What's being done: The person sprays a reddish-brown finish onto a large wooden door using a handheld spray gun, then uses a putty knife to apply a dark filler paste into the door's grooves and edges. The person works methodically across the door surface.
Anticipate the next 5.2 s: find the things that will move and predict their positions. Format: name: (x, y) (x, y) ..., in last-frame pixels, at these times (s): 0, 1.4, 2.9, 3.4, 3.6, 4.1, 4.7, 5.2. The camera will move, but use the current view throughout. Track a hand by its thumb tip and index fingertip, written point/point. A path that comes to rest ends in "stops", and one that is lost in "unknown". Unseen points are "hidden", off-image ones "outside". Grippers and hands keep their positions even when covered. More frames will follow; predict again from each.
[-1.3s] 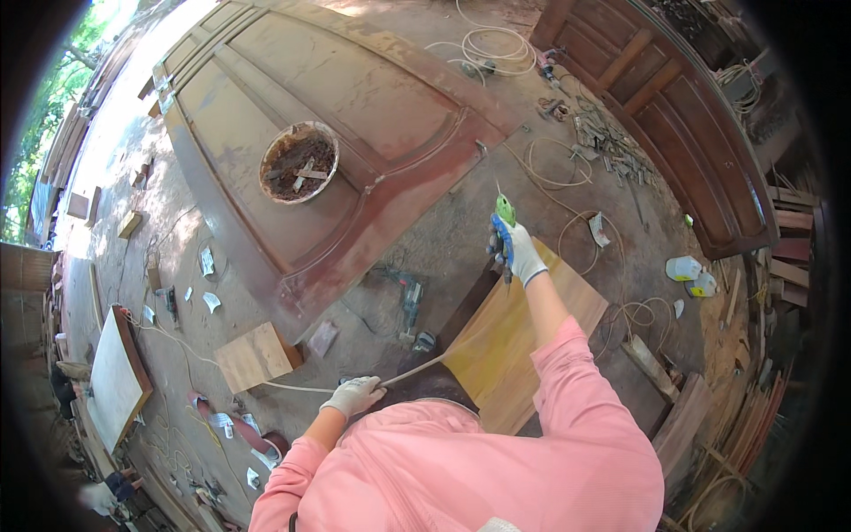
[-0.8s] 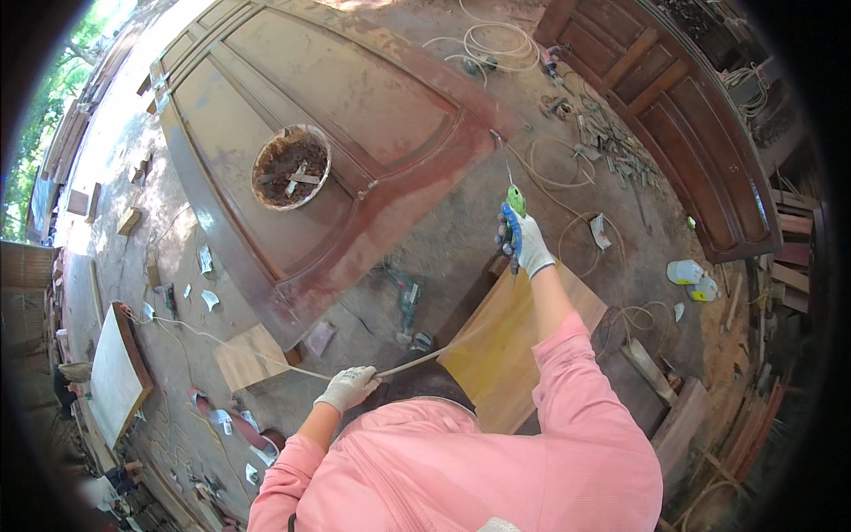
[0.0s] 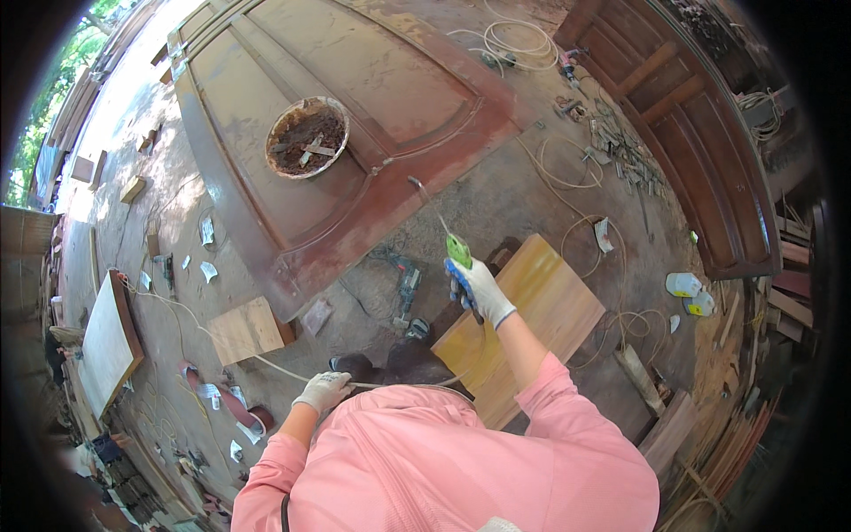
green and blue air spray gun: (457, 251) (424, 167) (295, 207) (293, 211) (300, 231) (296, 168) (284, 120) (247, 142)
long beige air hose: (445, 382) (409, 329) (314, 362) (268, 370) (270, 380) (261, 319) (232, 258) (236, 280)
left hand: (353, 386)/(345, 383) (302, 372)/(296, 371) (240, 368)/(239, 370) (204, 362)/(205, 364) (202, 362)/(203, 363) (194, 341)/(198, 342) (185, 346)/(187, 346) (183, 331)/(185, 333)
right hand: (447, 261)/(449, 273) (413, 177)/(421, 191) (288, 220)/(307, 218) (281, 215)/(291, 228) (291, 235)/(300, 249) (289, 166)/(289, 185) (275, 118)/(276, 135) (241, 146)/(249, 159)

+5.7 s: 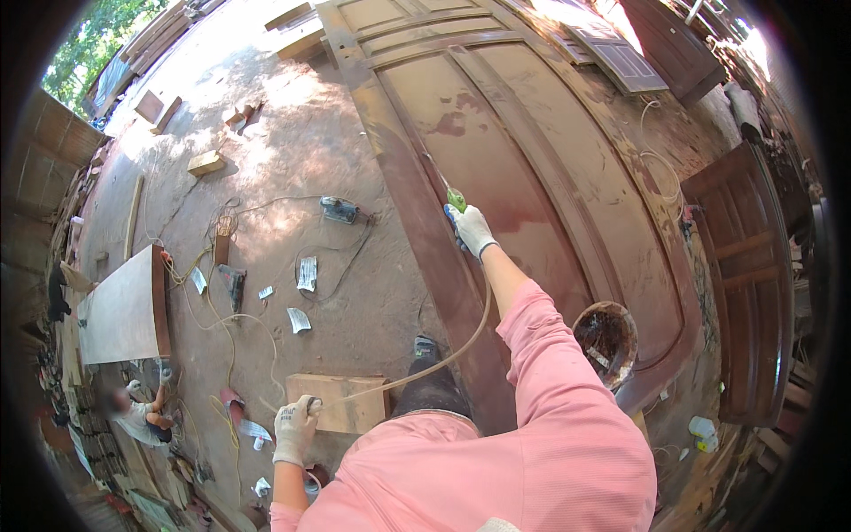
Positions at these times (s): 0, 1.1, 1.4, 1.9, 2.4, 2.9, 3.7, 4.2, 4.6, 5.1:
green and blue air spray gun: (456, 201) (549, 252) (534, 216) (493, 163) (429, 147) (432, 128) (469, 89) (469, 93) (460, 89) (409, 102)
long beige air hose: (432, 368) (484, 390) (469, 363) (443, 315) (402, 296) (390, 267) (418, 198) (422, 205) (418, 201) (407, 229)
left hand: (317, 405)/(313, 405) (330, 374)/(324, 376) (332, 354)/(325, 357) (322, 349)/(316, 351) (291, 300)/(287, 304) (288, 266)/(284, 272) (311, 236)/(307, 240) (320, 239)/(313, 243) (316, 250)/(312, 251) (312, 250)/(307, 255)
right hand: (447, 206)/(456, 223) (537, 247)/(535, 263) (525, 213)/(523, 231) (484, 161)/(485, 180) (420, 151)/(424, 168) (423, 129)/(426, 144) (462, 88)/(465, 102) (462, 94)/(469, 109) (450, 91)/(460, 105) (402, 106)/(412, 119)

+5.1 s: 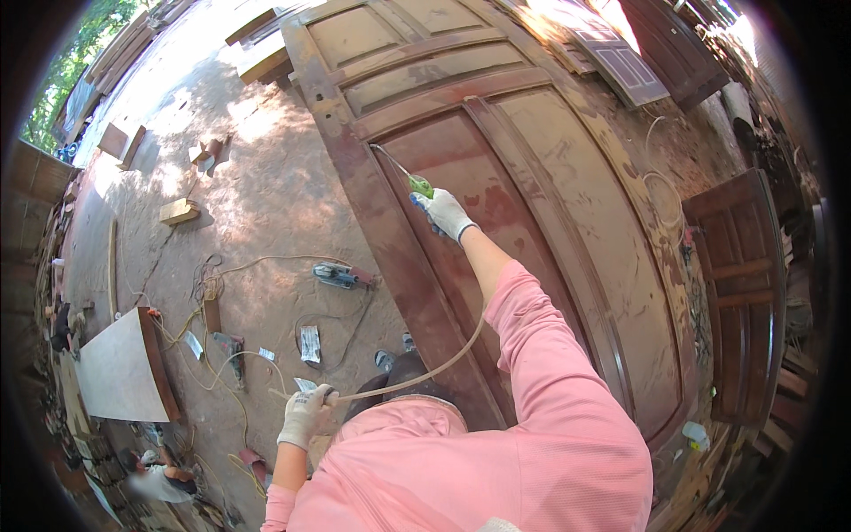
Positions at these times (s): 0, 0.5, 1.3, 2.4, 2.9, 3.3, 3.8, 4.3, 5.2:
green and blue air spray gun: (420, 188) (502, 244) (628, 481) (658, 450) (661, 410) (662, 382) (662, 361) (660, 437) (644, 444)
long beige air hose: (436, 371) (462, 406) outside (559, 517) (565, 502) (567, 496) (567, 490) (564, 511) (569, 523)
left hand: (335, 395)/(329, 394) (336, 396)/(329, 395) (400, 486)/(402, 471) (495, 517)/(489, 509) (492, 511)/(487, 504) (492, 510)/(484, 502) (493, 507)/(483, 499) (491, 506)/(483, 498) (509, 503)/(505, 493)
right hand: (413, 196)/(425, 210) (491, 249)/(491, 263) (636, 479)/(621, 473) (664, 445)/(648, 448) (667, 406)/(650, 411) (665, 379)/(650, 387) (665, 357)/(650, 369) (665, 431)/(652, 437) (647, 441)/(636, 446)

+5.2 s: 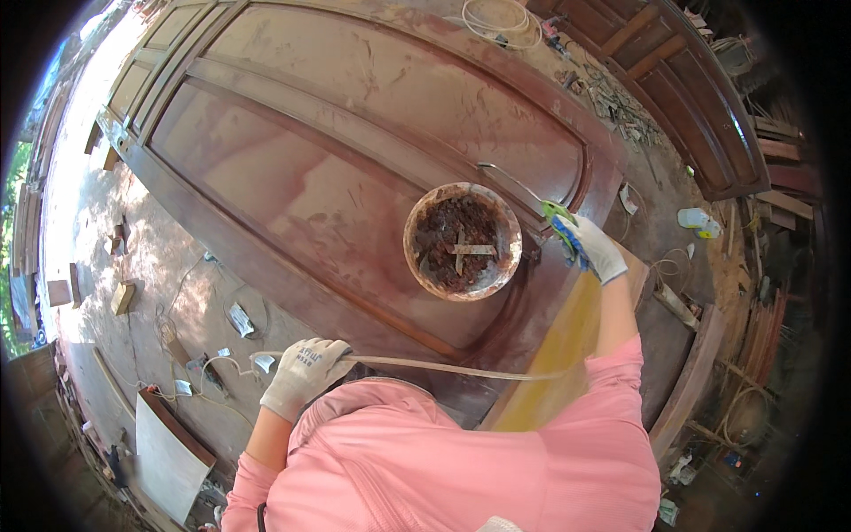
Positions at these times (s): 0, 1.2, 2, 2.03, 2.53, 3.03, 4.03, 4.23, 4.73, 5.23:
green and blue air spray gun: (558, 219) (387, 120) (310, 95) (306, 94) (223, 89) (236, 64) (374, 66) (361, 48) (345, 42) (382, 90)
long beige air hose: (485, 374) (460, 329) (347, 303) (340, 299) (262, 231) (257, 216) (285, 233) (293, 213) (297, 202) (320, 259)
left hand: (351, 363)/(343, 351) (349, 311)/(340, 303) (257, 292)/(253, 282) (254, 287)/(250, 277) (222, 223)/(223, 216) (218, 209)/(216, 193) (213, 226)/(215, 204) (211, 221)/(214, 199) (208, 221)/(212, 199) (230, 199)/(237, 183)
right hand: (554, 212)/(551, 229) (385, 130)/(410, 124) (301, 103)/(326, 101) (296, 102)/(321, 100) (218, 96)/(238, 91) (229, 69)/(250, 66) (363, 61)/(364, 79) (355, 45)/(355, 64) (342, 37)/(342, 57) (379, 85)/(375, 106)

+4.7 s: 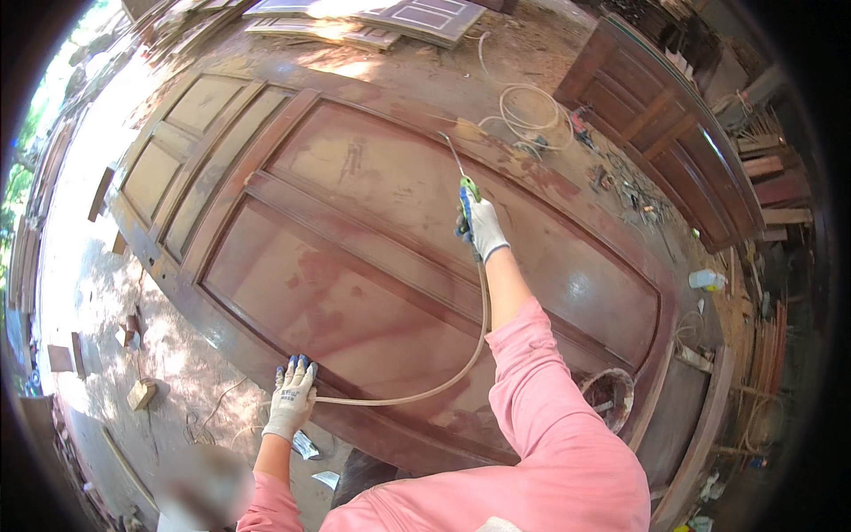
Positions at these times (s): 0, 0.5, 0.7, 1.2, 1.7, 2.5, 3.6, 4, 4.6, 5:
green and blue air spray gun: (468, 192) (518, 263) (502, 288) (537, 342) (527, 358) (531, 365) (368, 151) (342, 129) (316, 139) (265, 229)
long beige air hose: (445, 386) (490, 441) (498, 454) (487, 475) (481, 483) (480, 487) (355, 317) (327, 325) (330, 338) (342, 375)
left hand: (313, 390)/(311, 364) (359, 381)/(364, 362) (369, 380)/(376, 362) (375, 399)/(381, 380) (385, 411)/(392, 390) (373, 410)/(379, 389) (256, 341)/(250, 316) (257, 350)/(256, 322) (256, 349)/(257, 321) (252, 344)/(253, 320)
right hand: (466, 186)/(462, 208) (519, 260)/(508, 278) (496, 291)/(487, 309) (533, 335)/(515, 349) (529, 354)/(513, 366) (535, 363)/(518, 374) (362, 148)/(364, 170) (335, 125)/(340, 145) (309, 141)/(322, 156) (259, 238)/(281, 236)

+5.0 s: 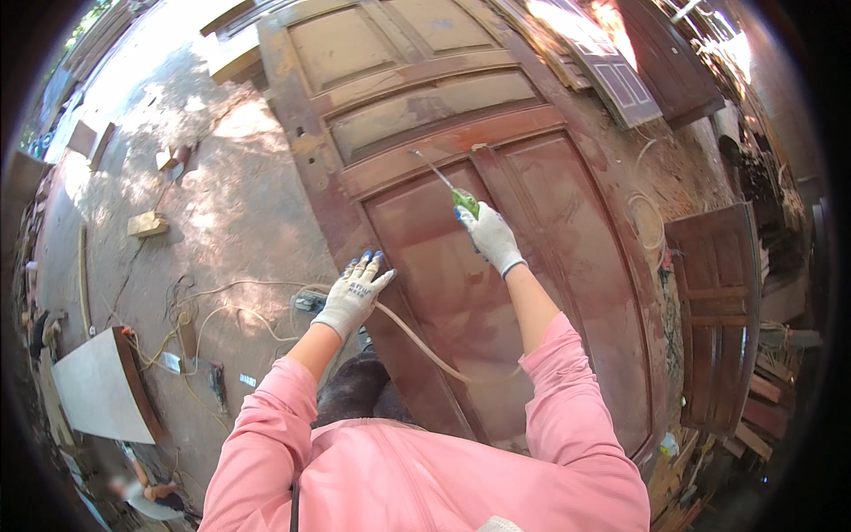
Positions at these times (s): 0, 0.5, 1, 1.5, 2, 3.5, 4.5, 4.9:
green and blue air spray gun: (464, 203) (393, 208) (367, 199) (377, 184) (407, 175) (532, 149) (535, 114) (541, 126)
long beige air hose: (459, 376) (422, 392) (389, 372) (365, 363) (369, 348) (437, 301) (434, 266) (445, 271)
left hand: (372, 293)/(388, 272) (328, 329)/(333, 313) (284, 302)/(292, 289) (261, 294)/(267, 285) (281, 267)/(289, 255) (341, 241)/(354, 226) (337, 247)/(350, 233) (338, 247)/(352, 232)
right hand: (458, 209)/(470, 219) (388, 218)/(408, 220) (366, 201)/(385, 208) (371, 186)/(376, 204) (399, 177)/(405, 194) (524, 147)/(526, 166) (529, 110)/(528, 130) (532, 121)/(534, 140)

